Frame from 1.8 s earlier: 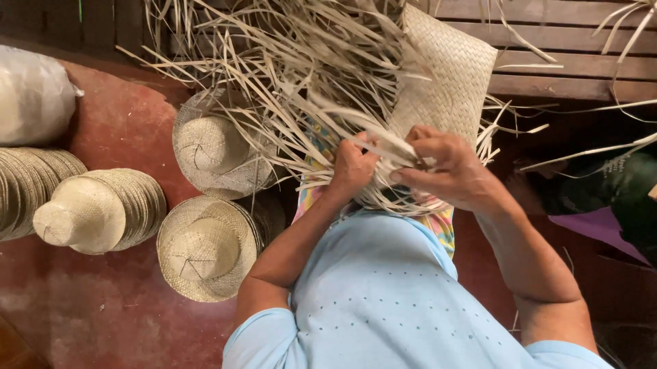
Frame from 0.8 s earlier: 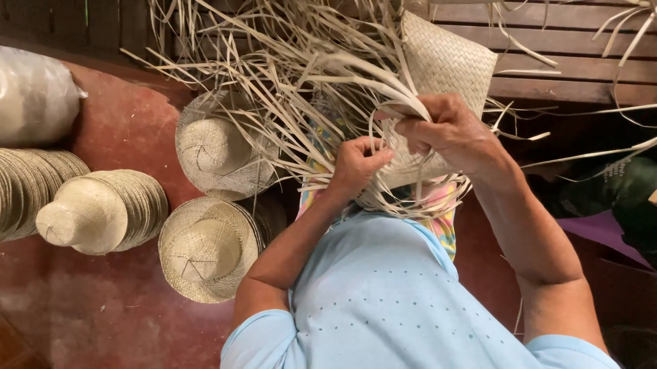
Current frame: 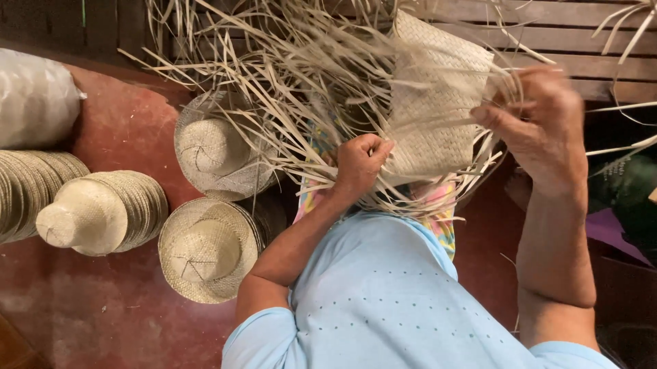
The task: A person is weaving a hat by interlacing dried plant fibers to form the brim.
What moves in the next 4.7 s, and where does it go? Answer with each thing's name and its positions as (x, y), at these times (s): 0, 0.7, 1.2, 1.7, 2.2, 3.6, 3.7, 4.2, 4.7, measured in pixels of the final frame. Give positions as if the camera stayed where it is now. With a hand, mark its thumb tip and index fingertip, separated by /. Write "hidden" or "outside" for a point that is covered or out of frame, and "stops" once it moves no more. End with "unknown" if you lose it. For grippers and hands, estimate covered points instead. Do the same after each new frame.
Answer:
left hand: (392, 144)/(385, 156) (360, 108)/(358, 120) (371, 141)/(364, 162) (387, 139)/(360, 153) (367, 130)/(360, 137) (367, 156)/(364, 159) (369, 160)/(365, 162) (372, 162)/(373, 158) (373, 156)/(371, 156)
right hand: (477, 121)/(503, 107) (416, 193)/(416, 192) (406, 187)/(410, 193) (401, 155)/(388, 140) (388, 147)/(388, 140) (384, 178)/(386, 170) (384, 173)/(384, 165) (366, 150)/(369, 147) (366, 143)/(375, 141)

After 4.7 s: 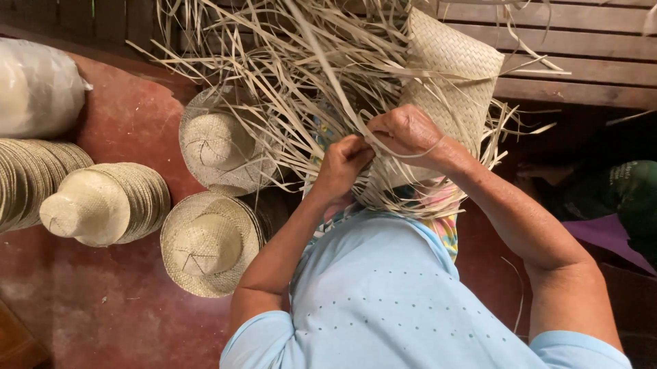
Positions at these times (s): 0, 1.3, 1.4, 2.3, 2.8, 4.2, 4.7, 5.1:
left hand: (377, 154)/(376, 154) (388, 152)/(388, 154) (387, 151)/(388, 154) (383, 149)/(379, 160) (378, 144)/(379, 155) (393, 145)/(382, 162) (394, 152)/(383, 155) (389, 142)/(380, 159)
right hand: (371, 141)/(380, 140) (397, 170)/(396, 167) (396, 170)/(395, 168) (386, 143)/(385, 138) (386, 158)/(389, 153) (395, 169)/(396, 166) (404, 138)/(393, 134) (389, 135)/(390, 131)

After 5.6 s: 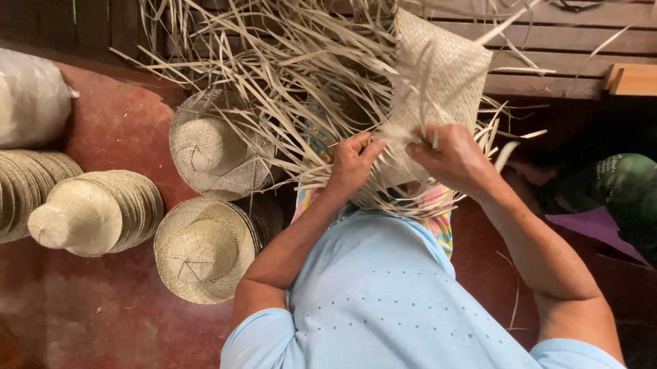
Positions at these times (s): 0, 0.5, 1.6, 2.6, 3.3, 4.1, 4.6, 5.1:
left hand: (384, 140)/(374, 160) (386, 140)/(382, 154) (385, 137)/(376, 155) (306, 70)/(305, 78) (343, 131)/(354, 150) (387, 139)/(363, 152) (380, 137)/(380, 130) (362, 126)/(358, 135)
right hand: (401, 154)/(413, 158) (399, 145)/(408, 158) (401, 152)/(403, 144) (409, 192)/(407, 191) (406, 188)/(409, 189) (397, 190)/(402, 191) (383, 141)/(380, 136) (390, 136)/(387, 129)

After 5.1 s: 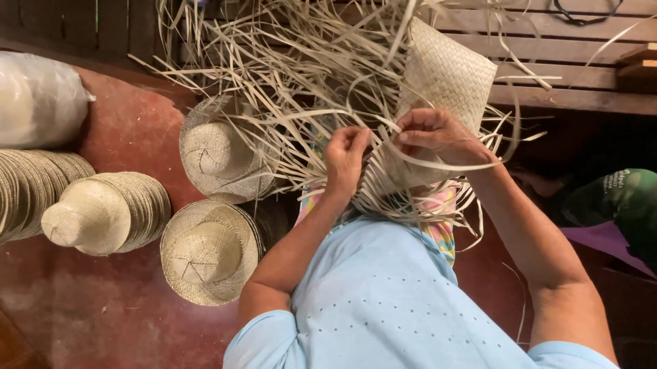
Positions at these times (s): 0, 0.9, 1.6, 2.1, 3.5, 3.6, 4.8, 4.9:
left hand: (369, 130)/(365, 138) (307, 143)/(292, 135) (372, 157)/(368, 156) (373, 159)/(368, 166) (378, 151)/(381, 154) (377, 153)/(378, 154) (379, 154)/(377, 161) (377, 152)/(374, 164)
right hand: (396, 140)/(394, 133) (393, 145)/(384, 124) (398, 169)/(392, 163) (360, 151)/(358, 148) (383, 192)/(386, 186) (396, 183)/(399, 178) (381, 146)/(386, 148) (382, 151)/(388, 152)

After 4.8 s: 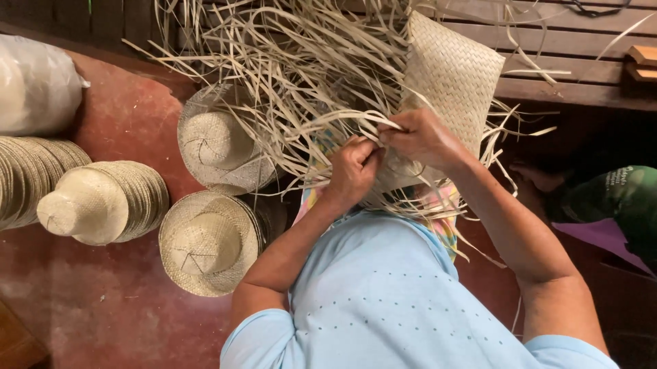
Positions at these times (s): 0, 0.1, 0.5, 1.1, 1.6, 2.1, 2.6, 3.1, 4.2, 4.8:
left hand: (382, 150)/(380, 157) (379, 149)/(377, 161) (386, 143)/(378, 156) (389, 143)/(387, 150) (393, 152)/(382, 159) (385, 137)/(372, 159) (388, 141)/(372, 164) (394, 141)/(384, 159) (394, 138)/(387, 153) (396, 138)/(391, 142)
right hand: (384, 143)/(390, 144) (385, 147)/(391, 149) (399, 161)/(404, 155) (395, 164)/(399, 167) (396, 131)/(387, 125) (394, 160)/(407, 167) (410, 163)/(419, 172) (405, 128)/(405, 132) (504, 135)/(580, 93) (501, 119)/(500, 108)

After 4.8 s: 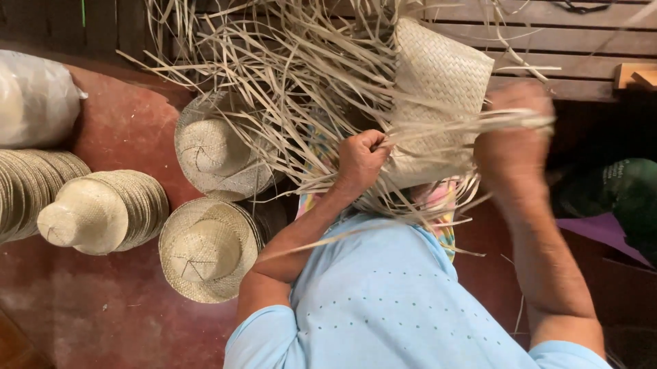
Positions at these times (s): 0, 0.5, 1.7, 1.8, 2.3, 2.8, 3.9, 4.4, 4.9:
left hand: (392, 142)/(388, 145) (393, 140)/(388, 148) (386, 140)/(370, 155) (387, 138)/(374, 155) (383, 136)/(375, 142) (362, 156)/(356, 171) (368, 145)/(362, 157) (371, 157)/(368, 157) (372, 158)/(373, 155)
right hand: (496, 120)/(495, 110) (404, 191)/(414, 181) (394, 149)/(384, 141) (388, 141)/(377, 133) (392, 137)/(387, 130) (371, 155)/(366, 148) (382, 179)/(388, 176) (386, 172)/(388, 169) (372, 146)/(371, 141)

